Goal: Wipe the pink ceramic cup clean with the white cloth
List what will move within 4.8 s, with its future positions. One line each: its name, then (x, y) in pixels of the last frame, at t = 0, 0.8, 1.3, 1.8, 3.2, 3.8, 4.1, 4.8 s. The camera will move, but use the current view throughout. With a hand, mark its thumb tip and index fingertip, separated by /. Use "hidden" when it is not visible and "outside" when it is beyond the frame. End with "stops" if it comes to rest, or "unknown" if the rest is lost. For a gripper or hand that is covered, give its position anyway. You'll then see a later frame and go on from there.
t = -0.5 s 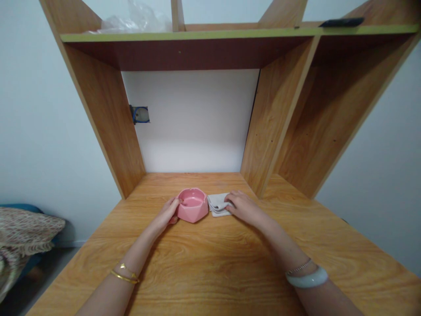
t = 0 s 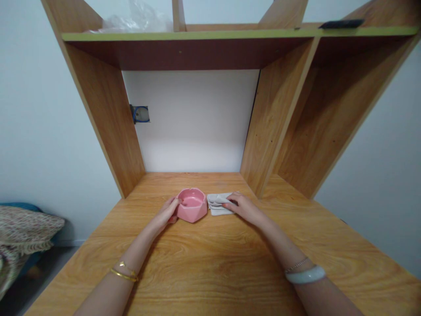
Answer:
pink faceted ceramic cup: (192, 205) (193, 207) (194, 209) (193, 209) (202, 213) (203, 215) (208, 197) (207, 197)
white cloth: (221, 205) (229, 192) (214, 198) (211, 205) (215, 209) (215, 206) (219, 206) (220, 214)
left hand: (183, 200)/(184, 203) (186, 201)/(187, 201) (187, 201)/(188, 198) (195, 205)/(193, 192) (197, 217)/(202, 195) (201, 219)/(202, 191) (201, 207)/(188, 183) (210, 215)/(198, 198)
right hand: (224, 205)/(223, 205) (242, 187)/(238, 183) (226, 193)/(216, 190) (207, 205)/(207, 203) (213, 210)/(216, 185) (212, 207)/(213, 184) (218, 197)/(223, 181) (210, 202)/(216, 188)

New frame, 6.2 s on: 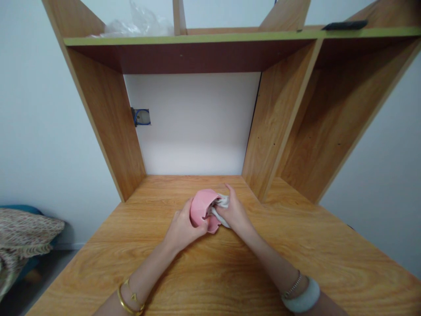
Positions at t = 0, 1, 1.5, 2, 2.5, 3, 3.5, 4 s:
pink faceted ceramic cup: (205, 210) (209, 196) (207, 200) (206, 200) (207, 213) (204, 213) (207, 220) (203, 215)
white cloth: (220, 212) (221, 214) (219, 221) (224, 221) (220, 209) (217, 210) (217, 205) (218, 210)
right hand: (214, 205)/(224, 184) (218, 198)/(224, 183) (208, 205)/(219, 189) (217, 199)/(228, 185) (219, 204)/(223, 178) (212, 211)/(221, 183) (215, 209)/(214, 182) (214, 209)/(216, 184)

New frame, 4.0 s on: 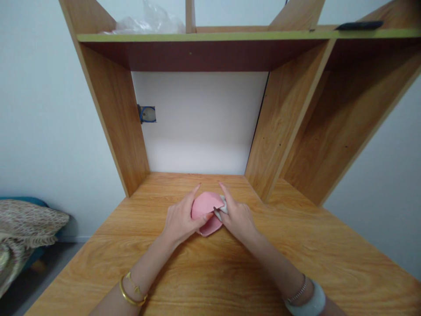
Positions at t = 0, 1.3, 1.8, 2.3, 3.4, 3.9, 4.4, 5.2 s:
pink faceted ceramic cup: (207, 212) (210, 217) (211, 204) (211, 196) (207, 215) (210, 199) (212, 213) (193, 193)
white cloth: (222, 208) (221, 209) (226, 216) (222, 220) (220, 216) (223, 219) (226, 212) (216, 229)
left hand: (209, 213)/(198, 188) (207, 224)/(203, 200) (204, 207)/(196, 188) (213, 215)/(201, 196) (204, 216)/(200, 194) (217, 219)/(196, 188) (211, 223)/(203, 195) (185, 192)/(186, 199)
right hand: (219, 208)/(220, 183) (219, 208)/(221, 183) (224, 202)/(229, 182) (220, 202)/(223, 188) (221, 208)/(221, 183) (224, 201)/(228, 185) (224, 203)/(231, 180) (220, 218)/(219, 214)

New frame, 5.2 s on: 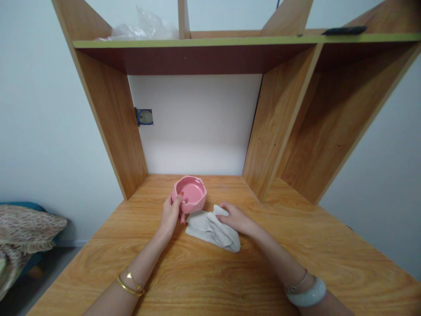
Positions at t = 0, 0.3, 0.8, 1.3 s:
pink faceted ceramic cup: (190, 194) (191, 193) (201, 198) (231, 195)
white cloth: (214, 229) (205, 249) stops
left hand: (182, 194)/(183, 201) (183, 194)/(184, 198) (199, 200)/(192, 193) (201, 210)/(202, 206)
right hand: (217, 218)/(216, 214) (209, 232)/(204, 227) (213, 201)/(209, 196) (244, 195)/(240, 184)

